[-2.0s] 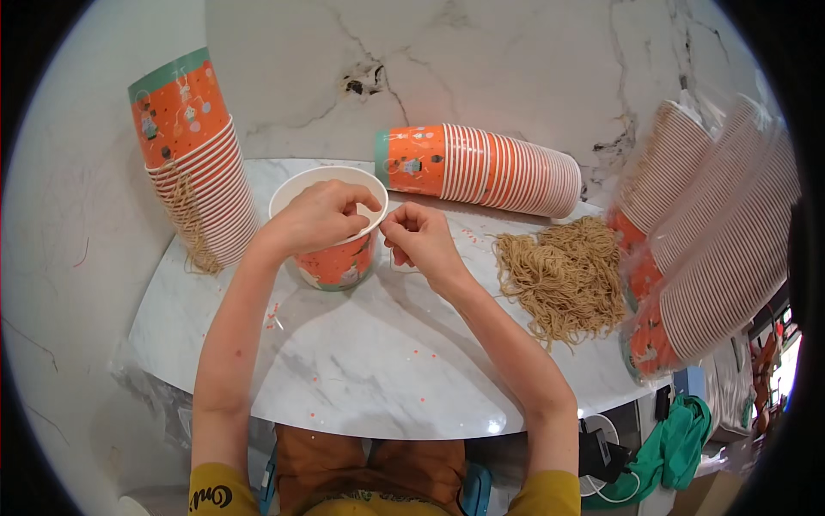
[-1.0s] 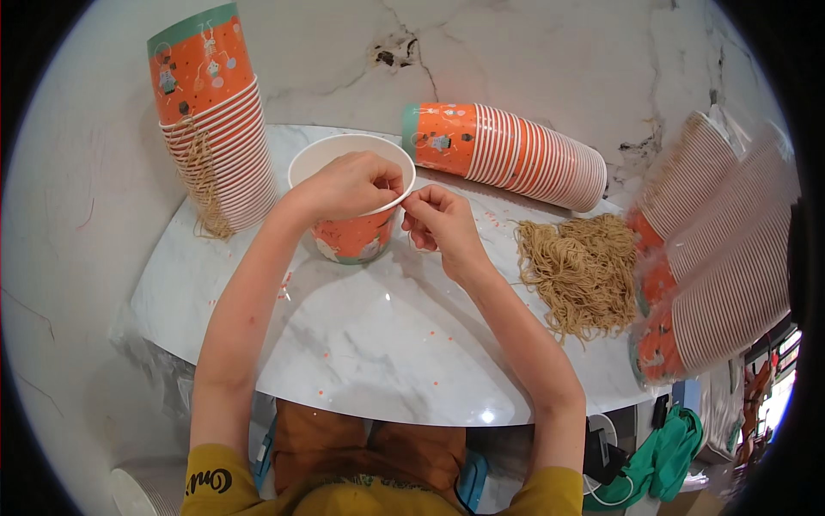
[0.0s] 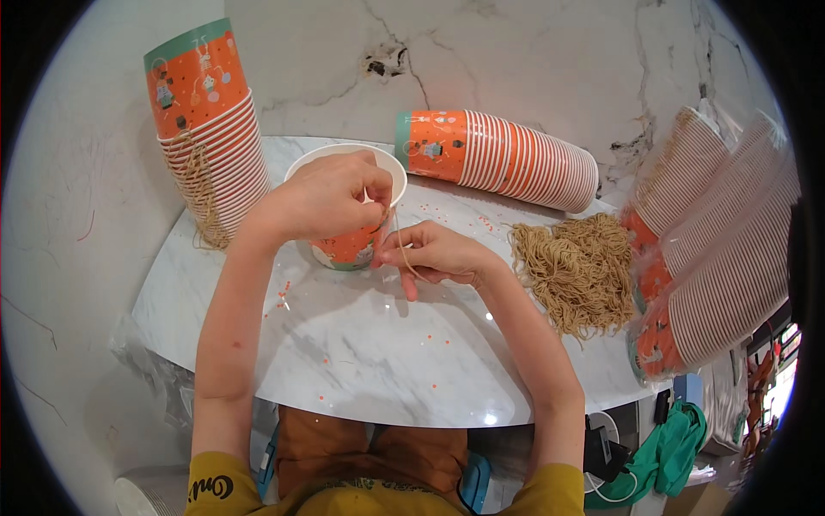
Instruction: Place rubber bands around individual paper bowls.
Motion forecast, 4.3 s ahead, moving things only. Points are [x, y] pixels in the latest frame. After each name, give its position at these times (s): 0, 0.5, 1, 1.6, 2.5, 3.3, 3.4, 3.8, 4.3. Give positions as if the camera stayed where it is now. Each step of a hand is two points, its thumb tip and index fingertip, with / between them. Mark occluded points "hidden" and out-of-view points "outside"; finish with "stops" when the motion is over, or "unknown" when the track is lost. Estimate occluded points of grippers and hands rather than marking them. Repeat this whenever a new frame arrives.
orange paper bowl: [346, 206] [346, 204] [378, 189] [383, 185] [380, 185] [375, 184] [374, 183] [372, 183] [366, 182]
tan rubber band string: [400, 243] [407, 239] [396, 226] [372, 231] [373, 229] [372, 227] [372, 226] [364, 211] [353, 199]
left hand: [377, 212]/[372, 209] [372, 225]/[370, 220] [353, 189]/[362, 189] [369, 209]/[360, 216] [359, 212]/[358, 206] [364, 215]/[367, 217] [364, 215]/[367, 217] [356, 207]/[360, 208] [341, 196]/[342, 197]
right hand: [387, 256]/[382, 270] [395, 205]/[393, 214] [399, 208]/[398, 209] [366, 239]/[370, 240] [378, 234]/[379, 235] [372, 241]/[367, 226] [372, 238]/[367, 224] [363, 221]/[360, 214] [363, 197]/[361, 189]

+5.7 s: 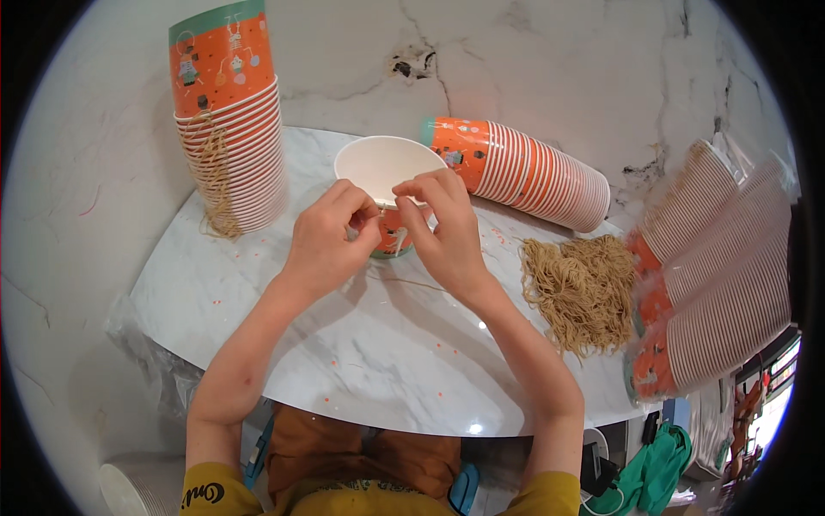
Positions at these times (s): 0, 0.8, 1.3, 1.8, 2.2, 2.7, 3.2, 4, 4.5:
tan rubber band string: [388, 209] [400, 234] [403, 236] [405, 236] [401, 233] [408, 234] [408, 238] [404, 240] [400, 237]
left hand: [370, 220]/[368, 217] [394, 236]/[395, 238] [386, 239]/[388, 233] [386, 240]/[387, 232] [390, 241]/[390, 237] [387, 239]/[387, 232] [395, 246]/[396, 242] [392, 242]/[392, 241] [390, 242]/[388, 242]
right hand: [401, 208]/[401, 202] [406, 242]/[407, 234] [411, 241]/[411, 239] [415, 235]/[416, 234] [405, 236]/[399, 240] [417, 242]/[421, 236] [419, 245]/[419, 236] [404, 250]/[402, 248] [406, 236]/[399, 237]

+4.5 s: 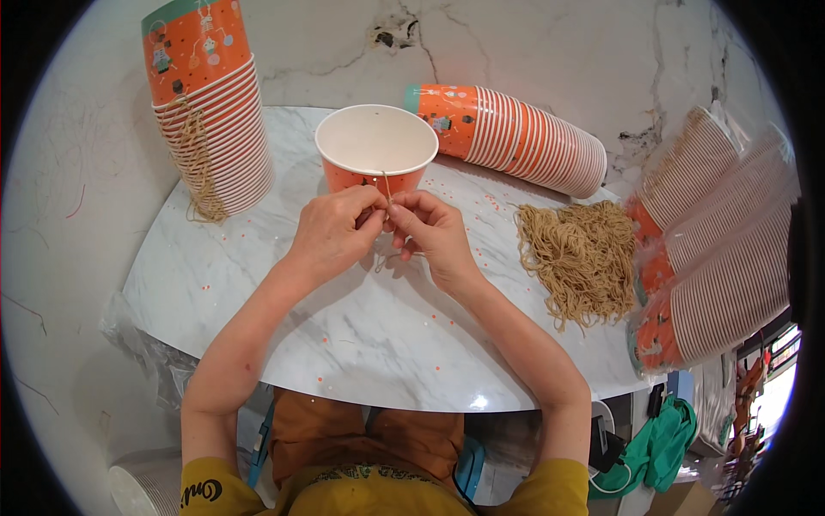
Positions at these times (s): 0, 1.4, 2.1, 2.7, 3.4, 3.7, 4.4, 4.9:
orange paper bowl: [376, 160] [375, 161] [386, 164] [386, 169] [383, 167] [385, 168] [411, 180] [420, 186]
tan rubber band string: [388, 206] [379, 205] [373, 211] [361, 228] [355, 216] [361, 218] [364, 224] [362, 230]
left hand: [378, 212]/[376, 213] [377, 188]/[380, 195] [368, 180]/[371, 187] [360, 177]/[359, 187] [358, 182]/[359, 192] [355, 182]/[355, 191] [355, 186]/[358, 188] [358, 225]/[359, 226]
right hand: [394, 205]/[387, 207] [385, 212]/[378, 210] [366, 224]/[367, 231] [358, 259]/[361, 264] [347, 225]/[350, 225] [357, 231]/[365, 236] [359, 248]/[366, 243] [361, 257]/[362, 257]

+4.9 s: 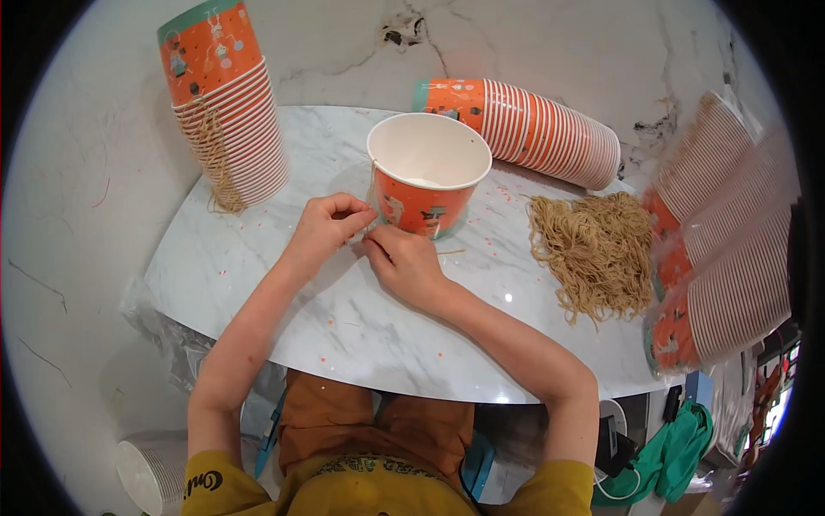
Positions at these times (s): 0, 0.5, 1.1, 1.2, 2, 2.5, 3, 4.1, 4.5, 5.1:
orange paper bowl: [427, 174] [419, 180] [431, 173] [431, 173] [427, 176] [413, 169] [405, 156] stops
tan rubber band string: [374, 219] [360, 233] [413, 214] [459, 163] [476, 146] [457, 144] [445, 169] [452, 182] [453, 163] [457, 171]
left hand: [369, 214]/[371, 216] [369, 192]/[369, 199] [365, 228]/[371, 227] [387, 239]/[400, 227] [370, 146]/[365, 130] [388, 165]/[379, 144] [438, 211]/[435, 178] [351, 222]/[353, 219] [369, 215]/[373, 209] [351, 193]/[359, 179]
right hand: [373, 245]/[373, 246] [370, 282]/[372, 278] [399, 207]/[402, 209] [445, 165]/[444, 175] [477, 147]/[476, 153] [462, 150]/[454, 161] [454, 147]/[436, 155] [477, 153]/[479, 149] [383, 210]/[382, 192] [390, 213]/[397, 214]

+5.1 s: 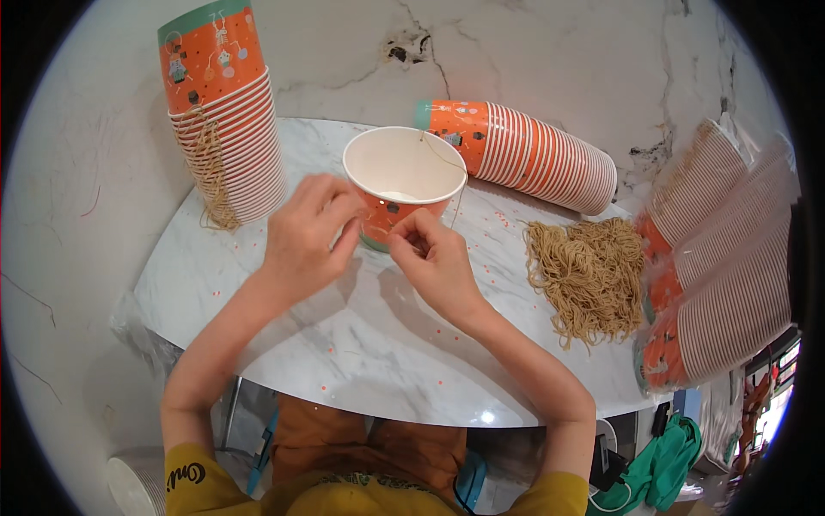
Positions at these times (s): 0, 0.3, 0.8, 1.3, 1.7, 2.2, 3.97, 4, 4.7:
orange paper bowl: [402, 186] [398, 185] [368, 189] [368, 189] [367, 190] [365, 191] [364, 200] [363, 200] [345, 205]
tan rubber band string: [459, 200] [449, 200] [423, 191] [425, 186] [434, 180] [435, 179] [430, 176] [430, 176] [398, 181]
left hand: [352, 219]/[361, 206] [361, 204]/[375, 187] [378, 207]/[392, 187] [387, 214]/[393, 205] [381, 213]/[387, 205] [380, 218]/[389, 208] [390, 207]/[388, 211] [390, 207]/[387, 212] [362, 185]/[359, 183]
right hand: [391, 241]/[397, 241] [404, 231]/[412, 233] [415, 222]/[421, 219] [414, 221]/[421, 219] [407, 222]/[413, 209] [409, 221]/[412, 212] [401, 220]/[410, 221] [402, 220]/[409, 221] [412, 227]/[417, 204]

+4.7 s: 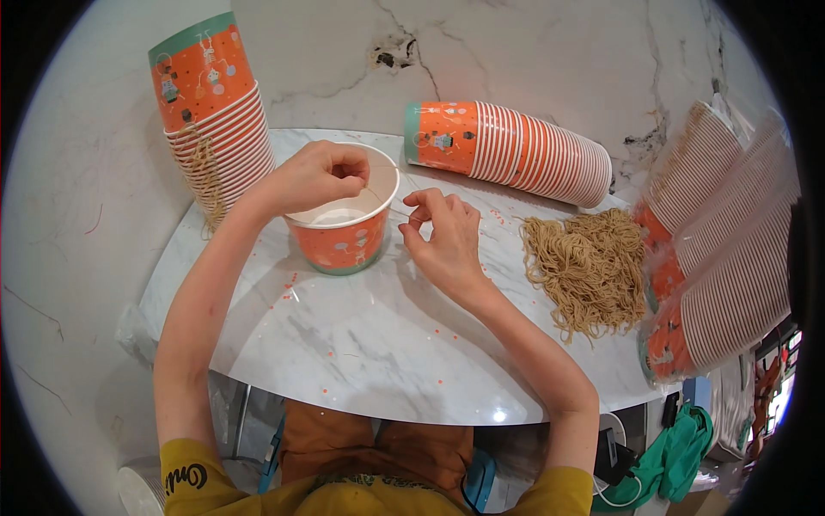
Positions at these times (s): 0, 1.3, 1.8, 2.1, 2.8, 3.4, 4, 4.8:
orange paper bowl: [339, 210] [382, 177] [388, 174] [384, 173] [384, 175] [383, 175] [382, 178] [389, 181]
tan rubber band string: [391, 184] [394, 171] [409, 170] [407, 172] [398, 181] stops
left hand: [355, 190]/[352, 188] [382, 197]/[384, 207] [388, 202]/[388, 210] [371, 198]/[374, 208] [364, 204]/[368, 201] [366, 211]/[367, 206] [371, 216]/[377, 217] [372, 232]/[368, 226]
right hand: [407, 229]/[410, 206] [387, 222]/[391, 217] [389, 225]/[393, 220] [385, 229]/[388, 222] [383, 233]/[380, 226] [385, 224]/[386, 211] [380, 231]/[381, 221] [388, 217]/[391, 212]

